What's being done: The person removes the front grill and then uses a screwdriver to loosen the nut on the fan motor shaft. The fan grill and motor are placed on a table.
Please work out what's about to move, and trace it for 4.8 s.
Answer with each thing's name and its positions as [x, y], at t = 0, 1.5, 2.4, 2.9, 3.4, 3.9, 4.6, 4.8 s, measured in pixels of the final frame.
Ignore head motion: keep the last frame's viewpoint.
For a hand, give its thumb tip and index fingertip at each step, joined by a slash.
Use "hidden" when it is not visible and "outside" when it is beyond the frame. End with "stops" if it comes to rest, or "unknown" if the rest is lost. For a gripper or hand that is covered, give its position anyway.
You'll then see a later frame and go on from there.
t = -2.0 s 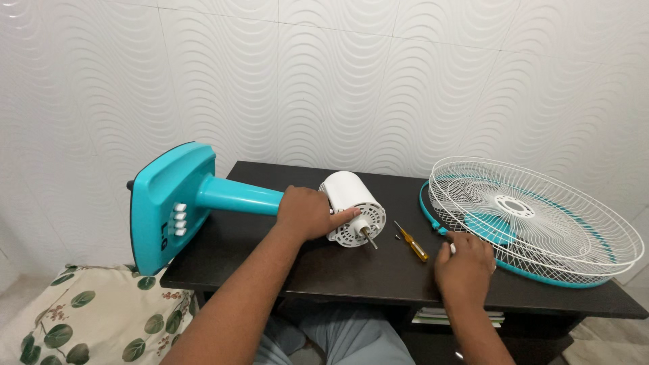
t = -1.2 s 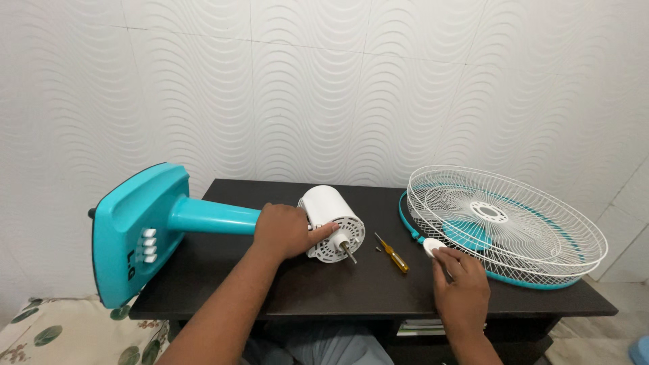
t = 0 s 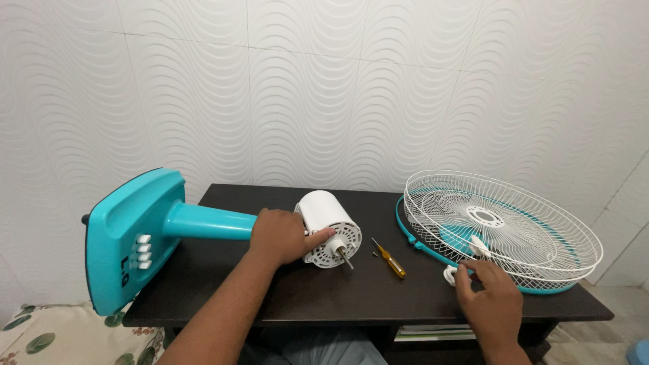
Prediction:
yellow-handled screwdriver: [389, 259] [389, 259] [383, 253] [366, 261] [361, 260] [363, 261] [358, 256] [363, 258]
white plastic ring nut: [451, 275] [500, 238] [497, 261] stops
right hand: [461, 266]/[466, 260] [492, 240]/[497, 234] [387, 257]/[393, 258] [378, 269]/[372, 257] [369, 269]/[366, 257] [370, 270]/[367, 259] [359, 260]/[362, 253] [359, 263]/[363, 252]

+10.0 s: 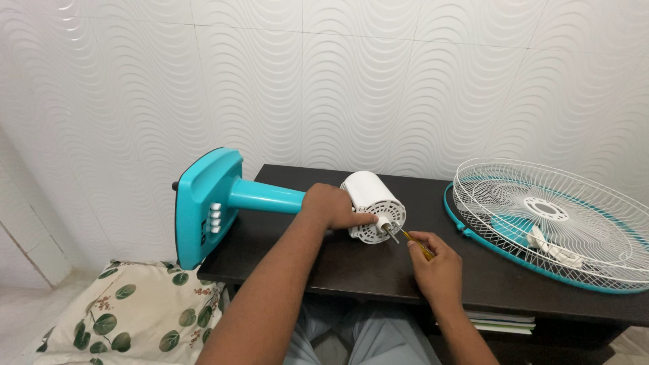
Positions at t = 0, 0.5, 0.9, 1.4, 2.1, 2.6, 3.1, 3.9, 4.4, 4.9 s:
right hand: [412, 244]/[412, 237] [414, 238]/[420, 244] [408, 241]/[410, 242] [408, 238]/[414, 241] [410, 238]/[414, 237] [414, 236]/[418, 250] [414, 235]/[419, 247] [412, 237]/[412, 244] [411, 235]/[412, 240] [408, 241]/[411, 232]

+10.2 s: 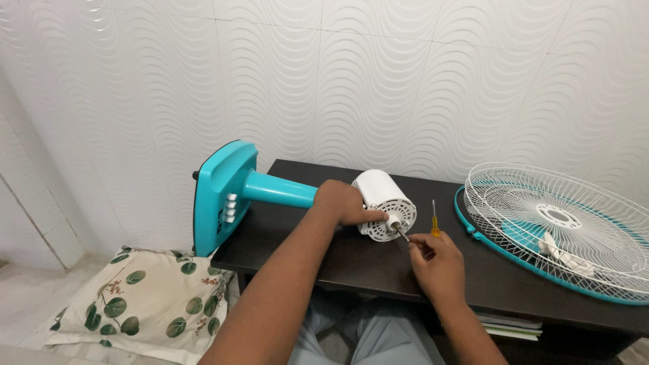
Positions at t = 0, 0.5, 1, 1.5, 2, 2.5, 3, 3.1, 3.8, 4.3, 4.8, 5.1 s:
yellow-handled screwdriver: [435, 225] [433, 207] [435, 207] [435, 207] [468, 220] [514, 256] [507, 246] [505, 244] [491, 231] [510, 241] [457, 224] [446, 221]
right hand: [414, 245]/[414, 238] [405, 229]/[411, 221] [403, 225]/[411, 222] [402, 224]/[412, 222] [435, 221]/[441, 223] [476, 264]/[480, 259] [489, 258]/[487, 247] [485, 254]/[485, 244] [480, 245]/[477, 236] [486, 252]/[488, 241] [437, 242]/[445, 230] [428, 236]/[432, 232]

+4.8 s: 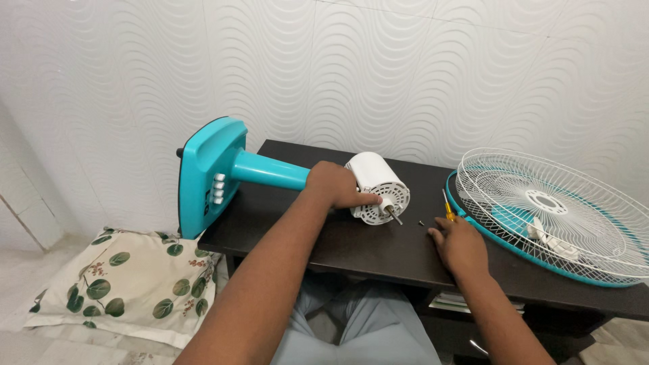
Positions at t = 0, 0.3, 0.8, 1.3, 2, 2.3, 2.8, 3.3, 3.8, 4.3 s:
yellow-handled screwdriver: [449, 211] [438, 208] [431, 209] [406, 213] stops
small metal screw: [421, 223] [421, 224] [427, 222] [434, 219] hidden hidden hidden [479, 235] stops
right hand: [428, 228]/[437, 217] [420, 223]/[424, 219] [421, 220]/[426, 219] [434, 218]/[438, 217] [481, 237]/[480, 231] [479, 235]/[473, 228] [485, 233]/[472, 227] [481, 247]/[485, 234] [465, 245]/[470, 229] [460, 242]/[469, 227]

